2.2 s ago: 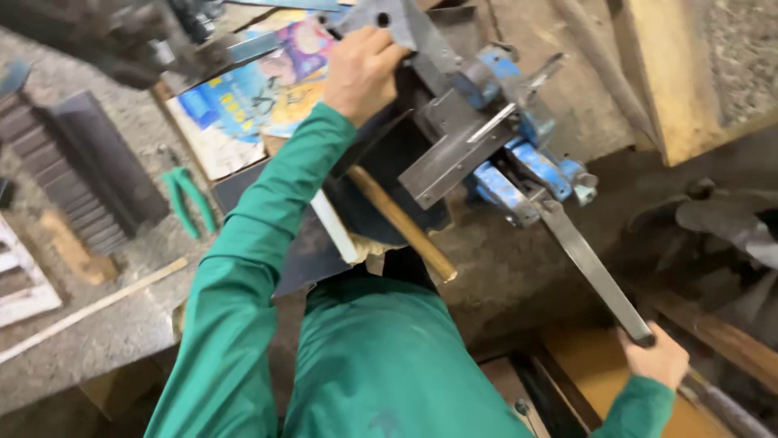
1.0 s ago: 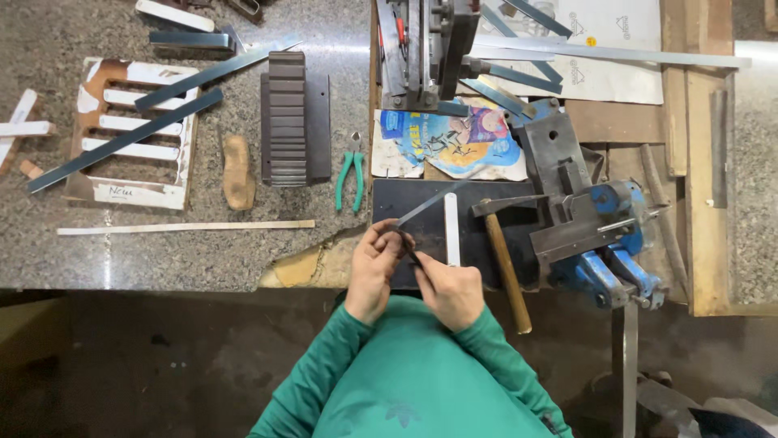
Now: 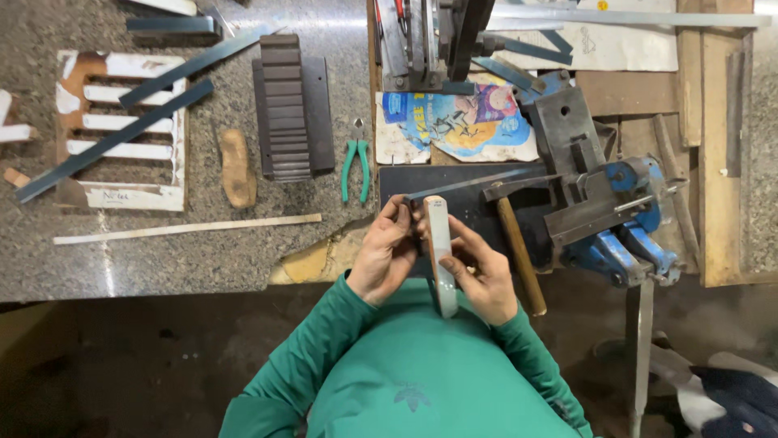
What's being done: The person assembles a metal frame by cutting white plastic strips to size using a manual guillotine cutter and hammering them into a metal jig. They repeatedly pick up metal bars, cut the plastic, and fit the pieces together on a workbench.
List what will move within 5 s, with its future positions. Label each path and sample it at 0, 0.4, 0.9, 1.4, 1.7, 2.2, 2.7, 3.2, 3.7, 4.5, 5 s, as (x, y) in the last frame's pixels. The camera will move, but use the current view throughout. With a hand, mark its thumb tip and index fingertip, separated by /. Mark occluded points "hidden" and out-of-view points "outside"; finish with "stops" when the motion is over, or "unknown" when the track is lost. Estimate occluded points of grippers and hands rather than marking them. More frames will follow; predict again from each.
bent blue steel strip: (435, 190) (455, 203) (465, 210) (465, 217) (449, 192) (442, 192) (445, 199) (437, 205) (454, 206) (450, 202) outside
white rounded template block: (440, 255) (447, 263) (454, 269) (449, 273) (440, 255) (439, 255) (442, 262) (442, 265) (445, 246) (446, 214) (446, 214)
wooden-handled hammer: (517, 243) (517, 243) (517, 243) (517, 243) (517, 243) (517, 243) (517, 243) (517, 243) (517, 243) (522, 235) (543, 207)
left hand: (403, 209)/(410, 202) (420, 221)/(430, 216) (444, 247)/(444, 216) (450, 246)/(446, 218) (434, 225)/(431, 202) (431, 226)/(428, 201) (428, 231)/(430, 206) (425, 238)/(426, 211) (437, 242)/(423, 227) (407, 219)/(422, 216) outside
right hand: (444, 259)/(452, 215) (449, 275)/(458, 231) (454, 281)/(465, 241) (451, 281)/(459, 242) (453, 295)/(458, 249) (456, 313)/(454, 264) (452, 324)/(461, 274) (456, 324)/(455, 277) (437, 275)/(445, 246) (482, 220)/(505, 200) (542, 205)/(531, 202)

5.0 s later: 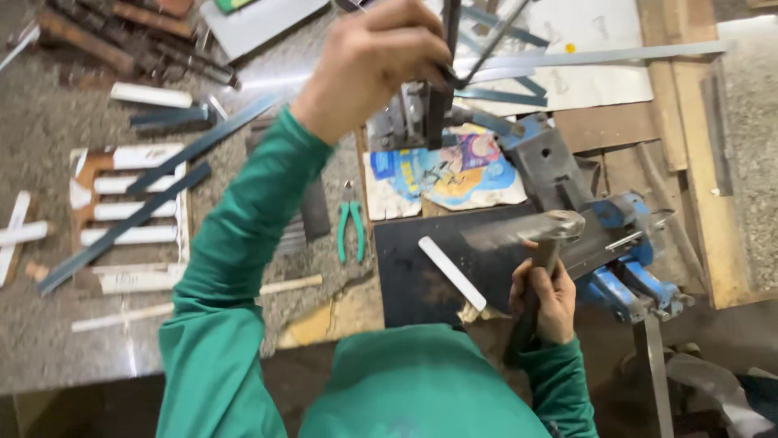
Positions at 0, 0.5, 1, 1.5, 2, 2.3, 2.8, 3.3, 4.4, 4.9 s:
bent blue steel strip: (474, 68) outside outside outside outside (478, 121) (372, 232) (420, 265) (466, 286) (481, 302)
white rounded template block: (452, 273) (452, 273) (452, 273) (452, 273) (452, 273) (452, 273) (444, 281) (440, 323) (455, 343) (472, 360)
wooden-handled hammer: (539, 274) (534, 146) (499, 84) (494, 96) (504, 185) (500, 282) (507, 300) stops
left hand: (426, 61)/(441, 58) outside outside unknown
right hand: (538, 269)/(527, 265) (515, 145)/(514, 132) (483, 86)/(486, 69) (473, 104)/(489, 78) (483, 176)/(486, 162) (482, 263)/(484, 247) (444, 292)/(452, 272) (448, 335)/(453, 296) (456, 351)/(461, 320) (470, 373)/(475, 337)

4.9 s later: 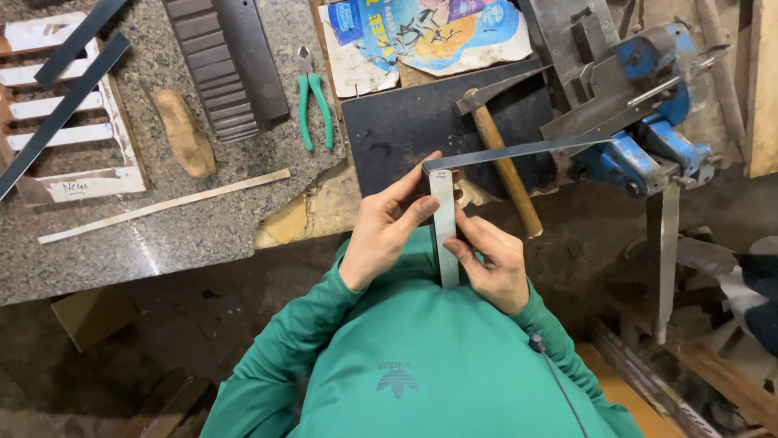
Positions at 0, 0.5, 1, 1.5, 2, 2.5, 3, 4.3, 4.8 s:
bent blue steel strip: (456, 161) (460, 167) (457, 168) (437, 146) (569, 123) (580, 5) (554, 21) (546, 21) (540, 33)
white rounded template block: (445, 227) (449, 234) (450, 235) (482, 191) (432, 165) stops
long steel machine lever: (666, 263) (666, 263) (666, 263) (666, 263) (666, 263) (612, 272) (609, 287) (602, 276) (601, 277)
left hand: (433, 201)/(436, 154) (439, 208)/(440, 161) (441, 213)/(440, 173) (431, 196)/(434, 173) (504, 134)/(546, 124) (540, 1)/outside (522, 9)/(543, 3) (508, 16)/(531, 13) (506, 22)/(525, 23)
right hand: (445, 242)/(450, 203) (449, 247)/(454, 208) (450, 250)/(456, 211) (480, 201)/(479, 170) (597, 214)/(619, 196) (625, 312)/(643, 317) (640, 331)/(660, 328) (615, 319)/(632, 316) (615, 319)/(636, 317)

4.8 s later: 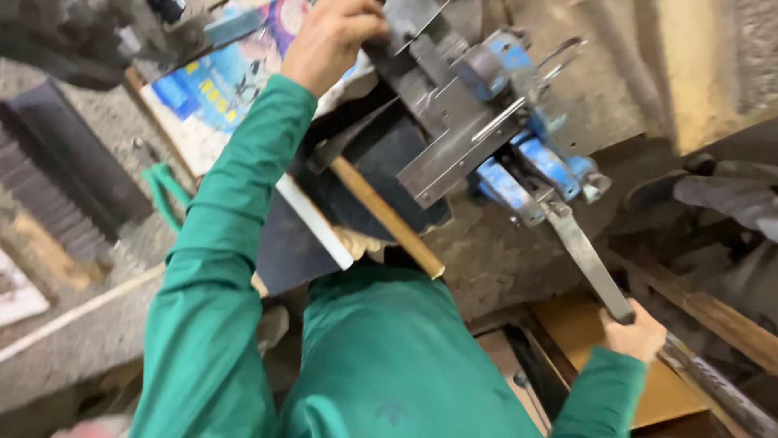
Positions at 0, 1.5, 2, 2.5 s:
bent blue steel strip: (411, 39) (182, 282) (208, 296) (202, 318)
white rounded template block: (315, 221) (257, 312) (277, 326) (266, 346)
long steel machine lever: (588, 260) (479, 393) stops
left hand: (366, 39)/(386, 35) (183, 321)/(180, 292) (202, 333)/(205, 300) (205, 356)/(198, 307)
right hand: (603, 310)/(629, 304) (264, 323)/(243, 279) (282, 339)/(265, 304) (289, 335)/(278, 303)

